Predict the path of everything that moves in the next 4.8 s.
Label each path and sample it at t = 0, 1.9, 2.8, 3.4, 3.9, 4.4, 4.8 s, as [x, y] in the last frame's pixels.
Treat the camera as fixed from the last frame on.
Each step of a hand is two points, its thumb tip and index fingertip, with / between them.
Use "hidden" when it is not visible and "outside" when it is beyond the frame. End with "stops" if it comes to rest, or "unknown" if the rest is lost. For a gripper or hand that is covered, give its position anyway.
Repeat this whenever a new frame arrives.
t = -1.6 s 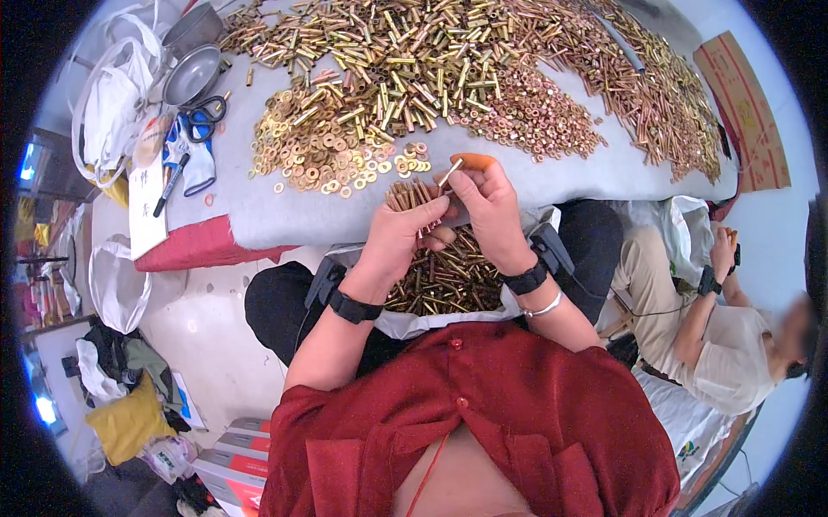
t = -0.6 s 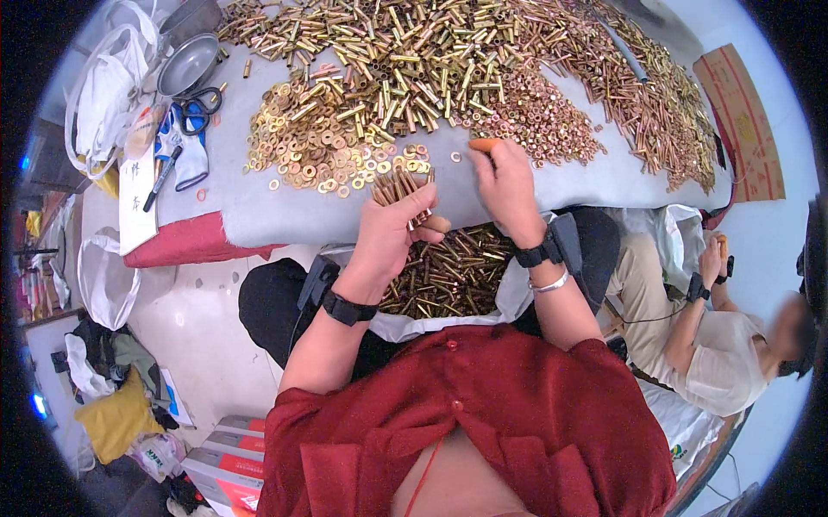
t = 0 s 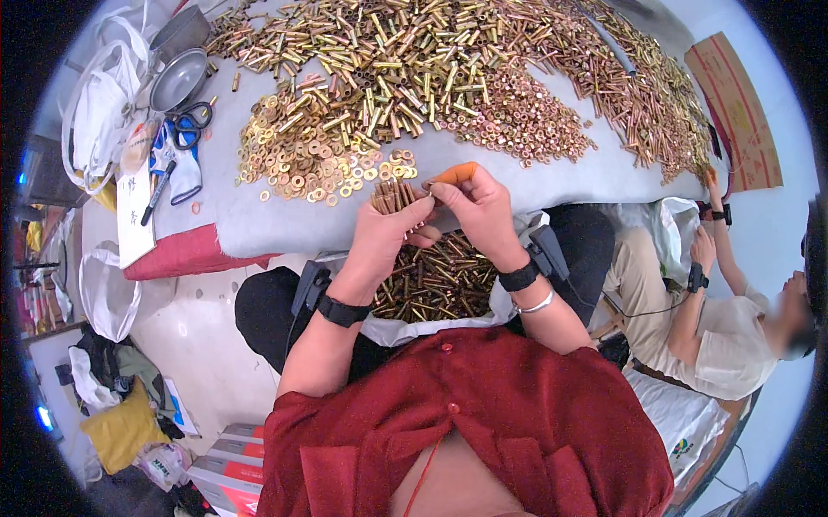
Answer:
bunch of metal bolts: [395, 199] [394, 199] [398, 196] [392, 197] [368, 195] [378, 200] [385, 207]
brass-colored anchor sleeve: hidden [417, 144] [417, 144] [417, 144] [417, 144] [413, 139] [417, 178]
left hand: [428, 198]/[426, 199] [424, 200]/[417, 196] [427, 199]/[419, 193] [427, 201]/[420, 195] [403, 195]/[399, 186] [405, 194]/[407, 194] [422, 216]/[418, 211]
right hand: [437, 188]/[439, 183] [441, 187]/[430, 175] [441, 186]/[443, 176] [437, 184]/[428, 170] [480, 150]/[422, 177] [433, 151]/[421, 129] [420, 188]/[418, 168]

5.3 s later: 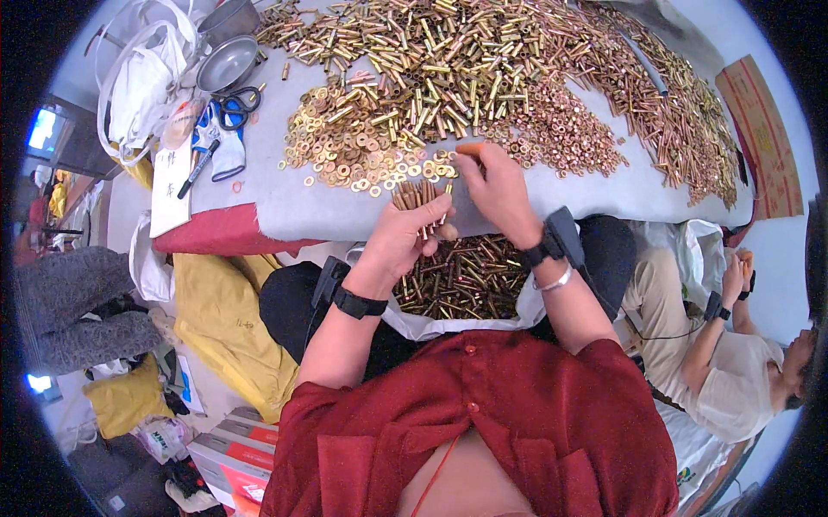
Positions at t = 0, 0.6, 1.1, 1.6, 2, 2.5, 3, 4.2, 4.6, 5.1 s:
bunch of metal bolts: [415, 196] [432, 182] [408, 193] [430, 182] [438, 191] [460, 213] [483, 234] [441, 253] [416, 171] [424, 185]
left hand: [444, 197]/[442, 199] [461, 194]/[457, 188] [444, 196]/[445, 192] [481, 185]/[473, 169] [463, 200]/[455, 194] [482, 225]/[466, 208] [501, 250]/[491, 238] [466, 253]/[460, 245] [439, 174]/[445, 166] [450, 187]/[451, 187]
right hand: [459, 160]/[461, 156] [477, 170]/[474, 171] [495, 189]/[498, 178] [536, 155]/[538, 148] [482, 171]/[470, 159] [498, 206]/[486, 195] [514, 213]/[507, 203] [506, 200]/[480, 204] [460, 126]/[466, 118] [477, 165]/[467, 153]

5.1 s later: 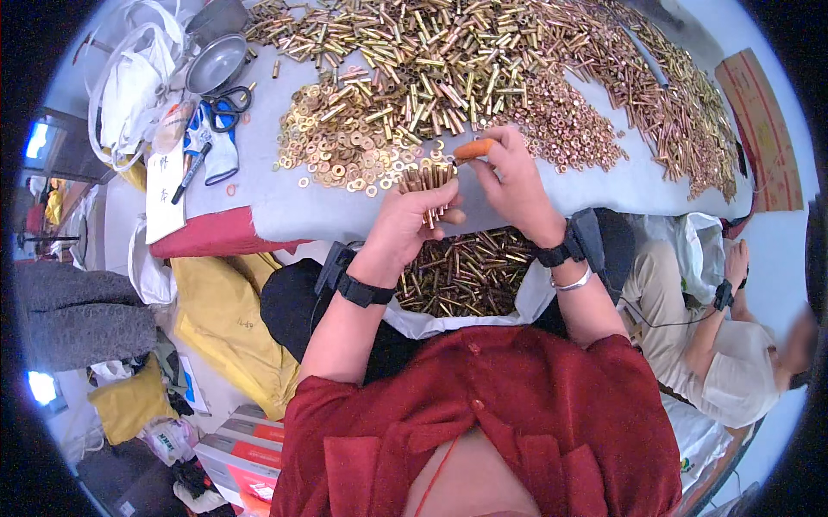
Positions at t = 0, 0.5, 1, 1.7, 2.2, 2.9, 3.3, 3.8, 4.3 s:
bunch of metal bolts: [426, 181] [427, 190] [409, 179] [418, 180] [412, 179] [423, 187] [423, 183] [425, 185] [426, 189]
brass-colored anchor sleeve: [462, 162] [450, 187] [438, 172] [451, 172] [445, 173] [450, 174] [446, 171] [451, 175] [449, 180]
left hand: [452, 183]/[453, 183] [460, 197]/[457, 193] [439, 180]/[434, 177] [447, 179]/[447, 179] [444, 178]/[442, 176] [453, 188]/[448, 181] [453, 183]/[446, 177] [453, 186]/[449, 178] [454, 188]/[450, 183]
right hand: [480, 161]/[469, 148] [482, 192]/[464, 181] [458, 157]/[463, 150] [485, 151]/[490, 137] [476, 149]/[472, 136] [467, 175]/[461, 160] [465, 172]/[465, 163] [472, 177]/[465, 166] [468, 176]/[472, 168]

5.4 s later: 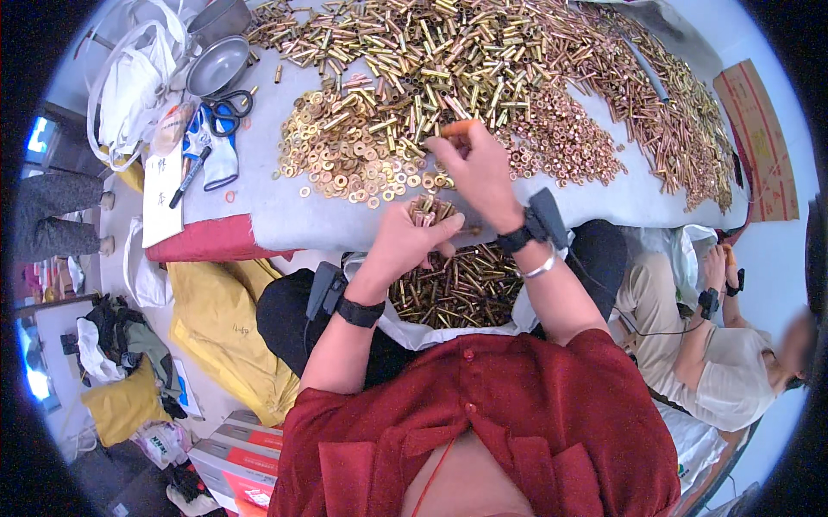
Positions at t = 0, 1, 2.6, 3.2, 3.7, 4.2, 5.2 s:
bunch of metal bolts: [428, 211] [438, 210] [432, 204] [417, 197] [422, 198] [425, 199] [438, 215]
brass-colored anchor sleeve: hidden [469, 211] [459, 201] [451, 188] [452, 194] [449, 193] [468, 223]
small hex nut: hidden hidden hidden hidden [461, 189] [457, 190] [476, 219]
left hand: [460, 216]/[452, 217] [468, 225]/[460, 221] [459, 211]/[460, 207] [447, 196]/[445, 193] [453, 202]/[445, 194] [454, 199]/[448, 194] [467, 226]/[459, 218]
right hand: [442, 141]/[451, 136] [501, 206]/[482, 192] [474, 208]/[473, 198] [487, 164]/[491, 157] [470, 190]/[464, 179] [467, 182]/[467, 177] [469, 157]/[456, 160]

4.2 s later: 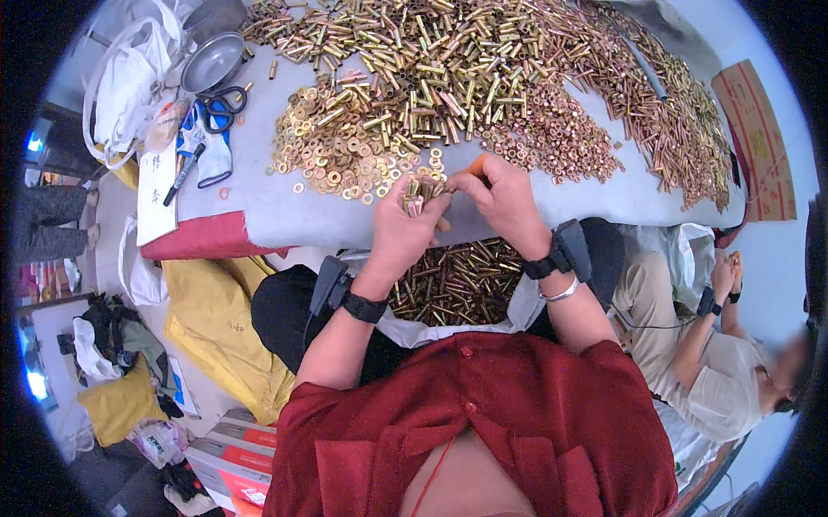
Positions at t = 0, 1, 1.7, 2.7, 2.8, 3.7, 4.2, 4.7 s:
bunch of metal bolts: [418, 195] [431, 211] [420, 203] [399, 188] [401, 188] [414, 196] [426, 201] [418, 195]
brass-colored anchor sleeve: [442, 189] [462, 219] hidden hidden hidden hidden hidden hidden
brass-colored anchor sleeve: hidden hidden [461, 172] [426, 180] [428, 180] [448, 185] [453, 198] [450, 184]
flat brass washer: hidden hidden hidden hidden hidden [471, 169] [458, 192] [451, 178]
small hex nut: [450, 186] [470, 215] hidden hidden hidden hidden hidden hidden
left hand: [447, 195]/[441, 190] [460, 222]/[452, 214] [450, 209]/[444, 206] [431, 188]/[430, 185] [433, 187]/[431, 185] [447, 197]/[443, 193] [457, 205]/[453, 204] [448, 195]/[445, 192]
right hand: [460, 178]/[460, 173] [462, 153]/[449, 156] [465, 176]/[458, 163] [463, 190]/[462, 176] [471, 187]/[470, 175] [483, 175]/[489, 168] [467, 195]/[471, 191] [490, 153]/[504, 157]

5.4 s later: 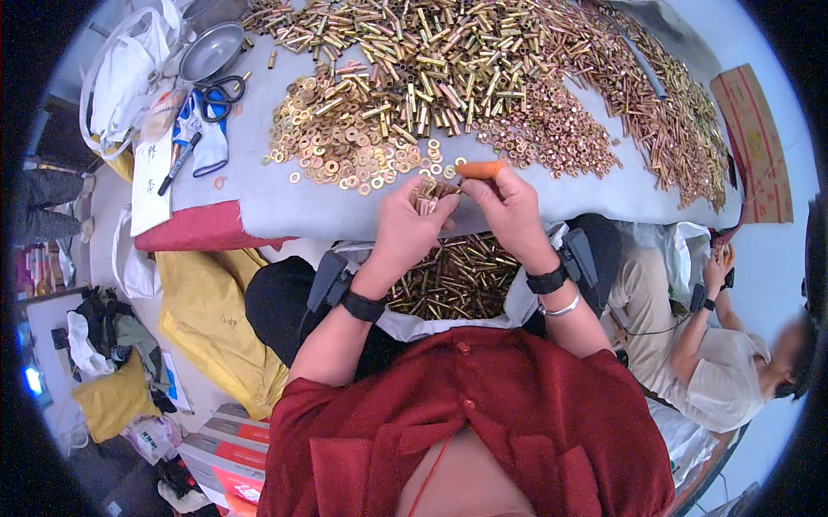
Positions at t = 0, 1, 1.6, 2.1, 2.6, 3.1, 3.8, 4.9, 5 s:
bunch of metal bolts: [428, 196] [424, 188] [424, 190] [401, 173] [416, 186] [431, 201] [470, 167] [471, 148] [459, 144]
brass-colored anchor sleeve: [450, 189] [447, 180] [453, 183] [432, 169] [444, 180] [451, 193] hidden hidden hidden
left hand: [456, 200]/[449, 193] [452, 188]/[445, 184] [452, 192]/[447, 185] [431, 170]/[432, 167] [444, 190]/[437, 186] [454, 202]/[445, 197] [481, 181]/[468, 173] [490, 167]/[477, 163] [487, 161]/[478, 159]
right hand: [466, 185]/[469, 177] [461, 175]/[457, 166] [468, 167]/[465, 162] [465, 193]/[470, 178] [469, 183]/[463, 167] [470, 195]/[464, 185] [499, 169]/[494, 153] [507, 144]/[502, 137] [514, 135]/[498, 133]

